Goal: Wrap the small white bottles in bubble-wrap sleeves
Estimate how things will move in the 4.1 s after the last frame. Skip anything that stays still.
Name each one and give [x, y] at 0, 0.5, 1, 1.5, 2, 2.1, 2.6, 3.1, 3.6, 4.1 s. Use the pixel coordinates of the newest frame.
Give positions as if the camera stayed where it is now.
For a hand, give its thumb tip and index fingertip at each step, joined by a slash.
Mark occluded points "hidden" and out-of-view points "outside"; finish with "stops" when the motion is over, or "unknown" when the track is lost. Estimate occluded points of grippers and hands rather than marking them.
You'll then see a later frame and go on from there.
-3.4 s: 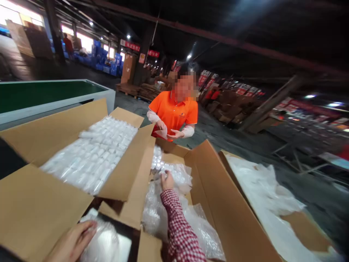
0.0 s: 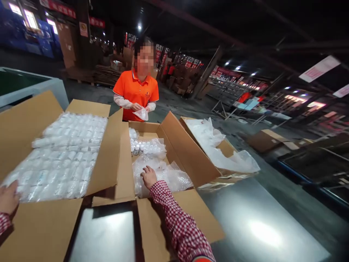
bubble-wrap sleeve: [148, 169] [160, 164] [144, 212] [123, 254] [112, 244] [110, 242] [102, 235] outside outside outside
small white bottle: hidden hidden hidden hidden hidden hidden [143, 151] [109, 260] outside outside
right hand: [144, 177]/[140, 174] [183, 167]/[182, 166] [176, 215]/[177, 213] [136, 235]/[132, 232] [133, 150]/[134, 145] [131, 147]/[132, 145] [146, 153]/[148, 148] outside/[101, 261] outside/[135, 222] [113, 258]/[109, 259]

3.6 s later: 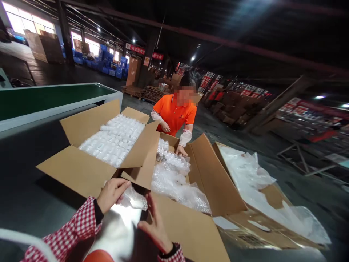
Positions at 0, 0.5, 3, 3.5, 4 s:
bubble-wrap sleeve: [129, 205] [117, 206] hidden hidden hidden
left hand: [131, 182]/[130, 191] [116, 183]/[117, 191] unknown
right hand: [141, 219]/[149, 193] [132, 202]/[128, 203] [159, 188]/[156, 187] [158, 176]/[157, 173] [191, 175]/[188, 173]

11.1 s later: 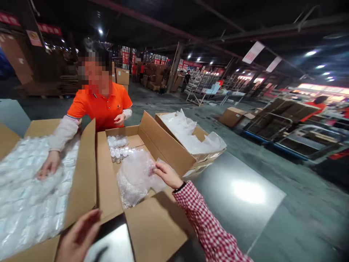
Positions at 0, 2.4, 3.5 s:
bubble-wrap sleeve: [141, 169] hidden outside
small white bottle: hidden [133, 153] outside
right hand: [152, 170]/[148, 172] [131, 154]/[133, 151] outside

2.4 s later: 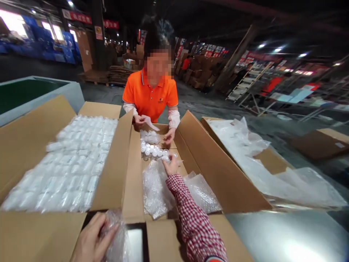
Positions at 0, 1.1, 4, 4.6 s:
small white bottle: [166, 159] outside hidden hidden
right hand: [165, 159]/[168, 156] outside [168, 212]/[165, 205] [176, 186]/[171, 185]

